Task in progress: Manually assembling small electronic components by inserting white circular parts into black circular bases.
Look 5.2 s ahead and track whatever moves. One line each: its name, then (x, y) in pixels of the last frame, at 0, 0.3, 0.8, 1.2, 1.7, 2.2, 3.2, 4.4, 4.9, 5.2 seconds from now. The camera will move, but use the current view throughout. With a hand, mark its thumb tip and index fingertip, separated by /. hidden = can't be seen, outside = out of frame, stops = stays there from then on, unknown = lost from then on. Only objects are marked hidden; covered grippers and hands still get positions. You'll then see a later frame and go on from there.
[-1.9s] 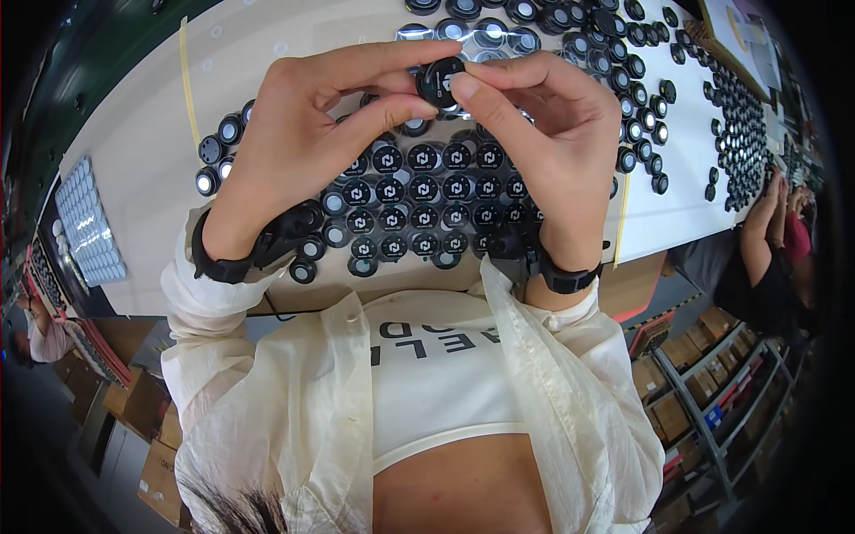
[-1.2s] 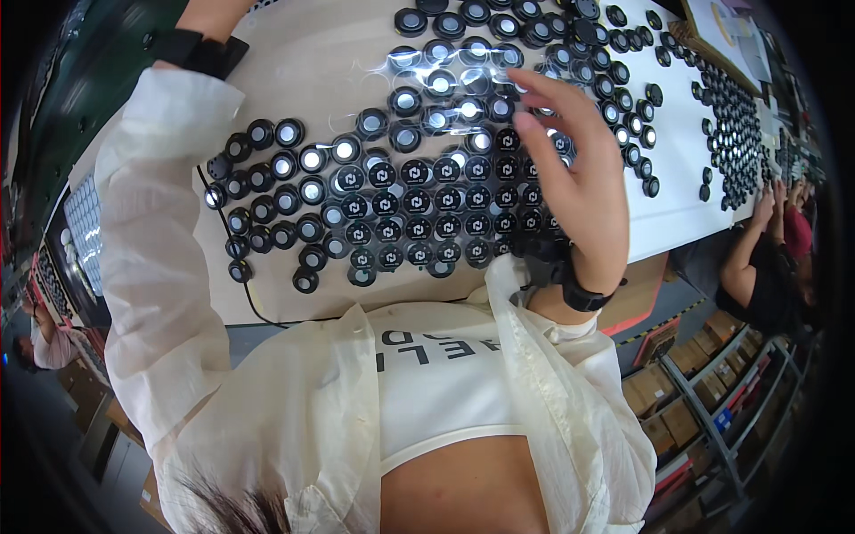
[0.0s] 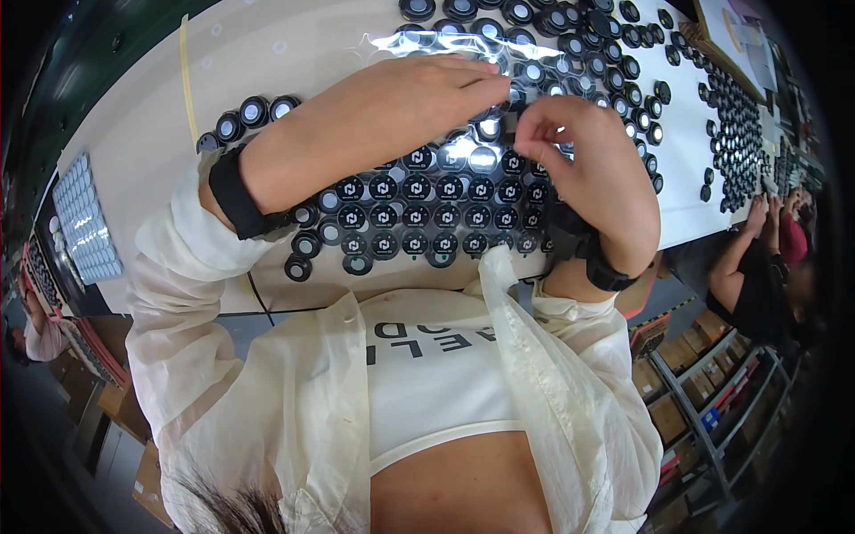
black round base: hidden (501, 75) (434, 79) (438, 84) (440, 87) (437, 88) hidden hidden hidden hidden
round black logo sticker: (512, 125) (586, 136) (468, 84) (450, 87) (446, 87) (441, 88) hidden hidden hidden hidden
round black logo sticker: hidden hidden hidden hidden hidden hidden hidden (558, 142) (558, 176) (617, 168)
clear plastic sheet of logo stickers: (436, 150) (437, 149) (437, 149) (437, 149) (437, 149) (437, 149) (437, 149) (449, 151) (452, 151) (451, 137)
left hand: (463, 120)/(500, 89) (483, 117)/(528, 72) (427, 121)/(436, 46) (426, 121)/(425, 54) (423, 122)/(421, 58) (420, 115)/(423, 60) outside (502, 140)/(531, 116) (510, 141)/(550, 116) (532, 142)/(570, 100)
right hand: (531, 140)/(532, 134) (594, 146)/(603, 110) (487, 90)/(481, 63) (473, 90)/(472, 65) (468, 87)/(468, 66) (458, 95)/(462, 82) (570, 125)/(567, 91) (562, 140)/(567, 128) (575, 172)/(579, 161) (617, 175)/(634, 160)

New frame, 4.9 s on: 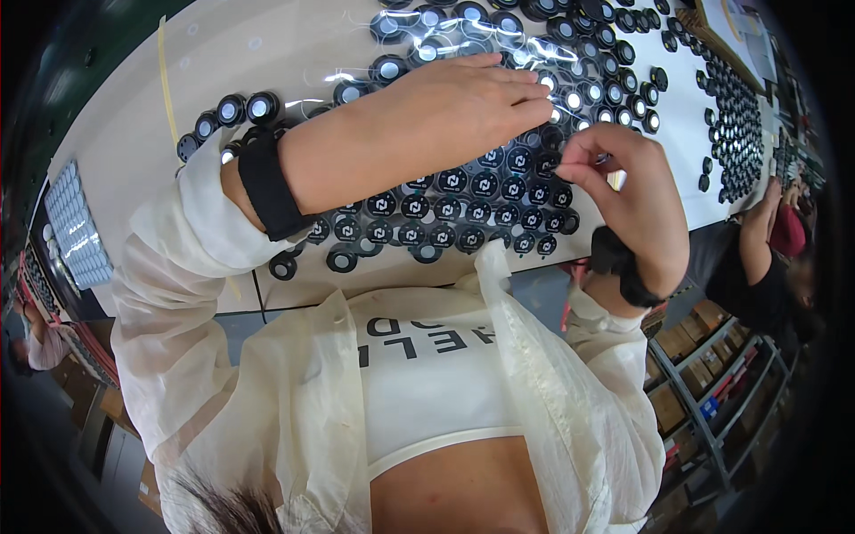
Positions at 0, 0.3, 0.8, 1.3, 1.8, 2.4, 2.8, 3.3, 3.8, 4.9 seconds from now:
black round base: hidden (549, 110) (458, 69) (460, 71) (465, 68) (461, 68) (453, 51) hidden hidden hidden
round black logo sticker: (549, 166) (610, 157) (492, 77) (475, 71) (476, 69) (466, 69) (459, 51) hidden hidden hidden
round black logo sticker: hidden hidden hidden hidden hidden hidden hidden (556, 139) (574, 149) (635, 163)
left hand: (498, 130)/(539, 103) (519, 130)/(559, 85) (432, 98)/(454, 29) (434, 98)/(452, 32) (434, 93)/(455, 34) (436, 95)/(455, 36) (430, 73)/(451, 9) outside outside (528, 141)/(566, 109)
right hand: (567, 161)/(571, 149) (611, 165)/(629, 149) (513, 88)/(507, 47) (500, 81)/(492, 52) (502, 78)/(495, 48) (479, 83)/(481, 60) (471, 80)/(478, 33) (574, 148)/(582, 103) (577, 165)/(586, 141) (629, 172)/(644, 168)

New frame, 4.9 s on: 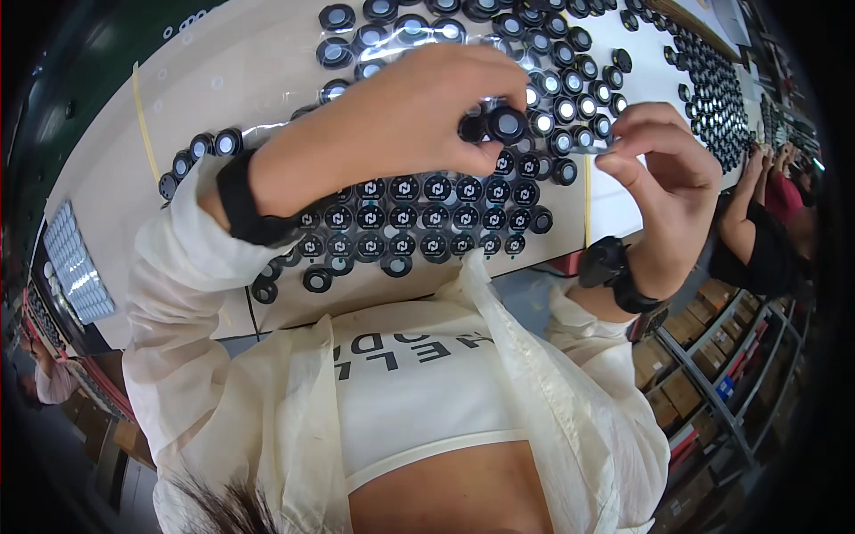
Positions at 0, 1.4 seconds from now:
black round base: (506, 124) (398, 85)
round black logo sticker: (590, 150) (410, 86)
left hand: (479, 145)/(514, 107) (390, 124)/(389, 47)
right hand: (586, 160)/(601, 153) (429, 95)/(427, 67)

